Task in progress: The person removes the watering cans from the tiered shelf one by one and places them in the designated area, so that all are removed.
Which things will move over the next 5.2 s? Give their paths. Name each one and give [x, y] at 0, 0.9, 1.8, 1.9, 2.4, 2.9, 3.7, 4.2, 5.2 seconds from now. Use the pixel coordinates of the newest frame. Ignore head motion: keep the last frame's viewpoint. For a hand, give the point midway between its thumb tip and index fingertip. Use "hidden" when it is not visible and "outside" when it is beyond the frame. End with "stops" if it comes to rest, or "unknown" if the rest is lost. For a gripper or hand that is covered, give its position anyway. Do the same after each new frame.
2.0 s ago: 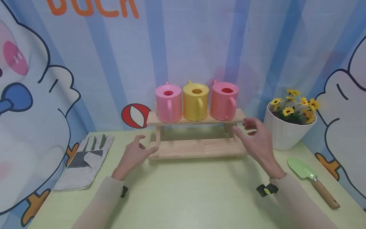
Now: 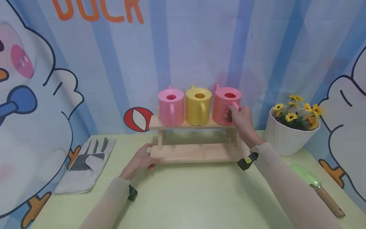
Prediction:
coral pink watering can: [226, 106] [228, 107] [231, 110] [232, 111] [237, 117] [242, 126] [246, 143] [249, 152] [252, 171]
right hand: [225, 108] [229, 111] [233, 117] [234, 118] [240, 124] [245, 134] [250, 149] [253, 159] [255, 177]

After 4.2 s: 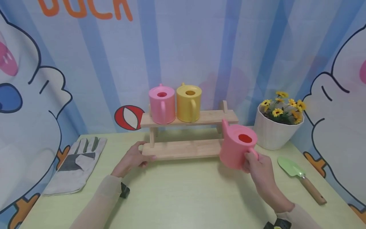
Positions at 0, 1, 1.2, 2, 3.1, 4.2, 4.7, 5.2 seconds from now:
coral pink watering can: [238, 147] [241, 165] [241, 166] [240, 168] [241, 169] [236, 172] stops
right hand: [242, 154] [244, 171] [244, 173] [244, 177] [240, 175] [252, 151] [226, 136] [207, 117]

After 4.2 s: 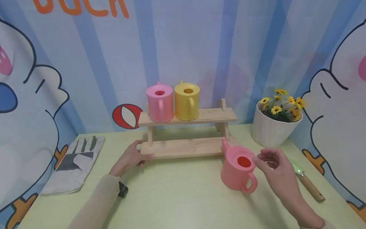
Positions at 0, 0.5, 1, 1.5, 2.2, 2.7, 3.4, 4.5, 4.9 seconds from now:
right hand: [251, 149] [225, 134] [205, 115] [192, 107] [185, 109] [185, 109] [185, 108] [192, 106] [196, 107]

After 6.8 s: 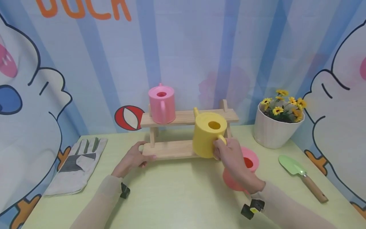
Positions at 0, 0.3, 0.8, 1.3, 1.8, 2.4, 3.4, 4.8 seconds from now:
yellow watering can: [209, 135] [209, 141] [209, 151] [210, 159] [210, 168] [211, 170] [212, 172] [211, 174]
right hand: [214, 144] [215, 150] [215, 161] [215, 168] [213, 176] [213, 179] [213, 183] [223, 174]

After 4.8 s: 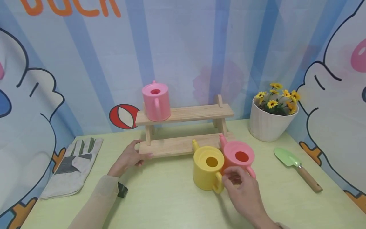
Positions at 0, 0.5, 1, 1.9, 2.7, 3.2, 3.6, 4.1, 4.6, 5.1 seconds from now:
right hand: [220, 169] [218, 160] [207, 143] [169, 116] [158, 108] [154, 111] [153, 109] [154, 108] [159, 106] [162, 106]

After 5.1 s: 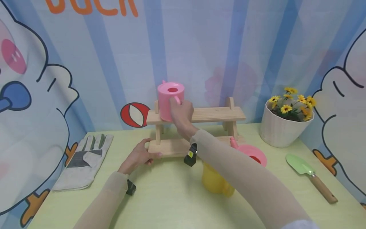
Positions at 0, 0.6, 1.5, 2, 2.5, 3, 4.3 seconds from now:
light pink watering can: [171, 102] [174, 104] [182, 119] [188, 130] [187, 142] [184, 158] [182, 170]
right hand: [174, 106] [178, 110] [188, 127] [193, 137] [195, 151] [191, 165] [188, 177]

